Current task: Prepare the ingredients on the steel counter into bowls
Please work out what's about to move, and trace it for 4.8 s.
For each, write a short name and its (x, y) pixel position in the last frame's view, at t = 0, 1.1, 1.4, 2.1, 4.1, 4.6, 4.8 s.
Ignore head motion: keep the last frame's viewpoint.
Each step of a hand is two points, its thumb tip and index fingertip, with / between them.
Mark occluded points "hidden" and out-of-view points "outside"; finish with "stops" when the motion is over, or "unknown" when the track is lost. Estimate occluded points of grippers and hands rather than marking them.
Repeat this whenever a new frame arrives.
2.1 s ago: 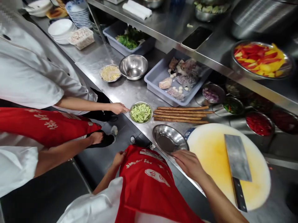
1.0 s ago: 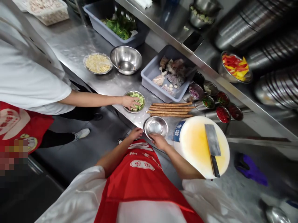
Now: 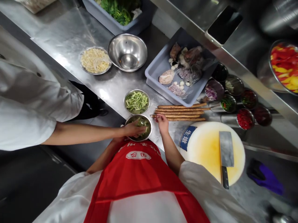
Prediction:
small steel bowl for green vegetables: (139, 128) (139, 128) (139, 128) (138, 128) hidden (148, 132) (153, 132)
plastic bag of sliced meat: (177, 90) (177, 90) (177, 90) (177, 90) (175, 90) (182, 80) (199, 107)
left hand: (136, 132)/(139, 131) (132, 133)/(134, 132) (120, 120)/(124, 125) unknown
right hand: (157, 116)/(156, 115) (153, 126)/(151, 124) (156, 127)/(154, 125) (154, 130)/(153, 129) (176, 89)/(177, 83) (177, 92)/(185, 77) (197, 115)/(208, 97)

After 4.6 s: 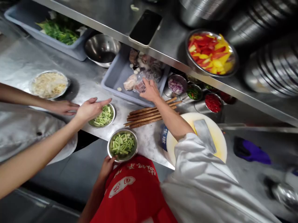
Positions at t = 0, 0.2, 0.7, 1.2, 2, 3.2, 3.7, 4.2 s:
small steel bowl for green vegetables: (122, 145) (127, 143) (138, 139) stops
plastic bag of sliced meat: (142, 84) (161, 107) (177, 136) (183, 137) hidden (172, 178) (165, 164) (158, 150)
black-handled cleaver: (205, 135) (205, 135) (205, 135) (211, 146) (207, 148) (207, 146) stops
right hand: (141, 96)/(143, 80) (160, 115)/(162, 95) (195, 153)/(197, 141) (211, 165)/(208, 158) (216, 179)/(209, 173) (180, 165)/(182, 168) (170, 139)/(168, 141) (221, 122)/(220, 120)

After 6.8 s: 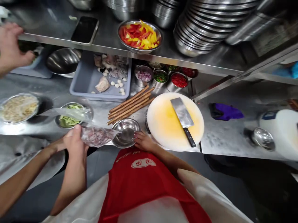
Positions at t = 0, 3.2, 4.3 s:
plastic bag of sliced meat: hidden (128, 144) (127, 134)
right hand: (134, 145)/(133, 141) (128, 152)/(125, 142) (129, 142)/(131, 132)

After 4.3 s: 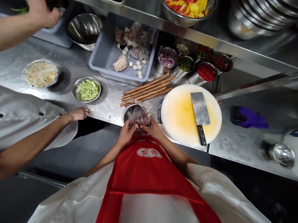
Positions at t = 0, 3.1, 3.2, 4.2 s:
left hand: (137, 124)/(135, 121) (137, 128)/(141, 125) (137, 128)/(141, 125) (133, 127)/(132, 125)
right hand: (140, 126)/(143, 117) (150, 112)/(153, 121) (151, 112)/(153, 121) (150, 122)/(147, 116)

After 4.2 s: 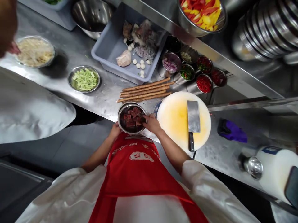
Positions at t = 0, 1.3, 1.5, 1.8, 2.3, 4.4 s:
small steel bowl for meat: (132, 118) (83, 160) (75, 167) (27, 211) outside (97, 133)

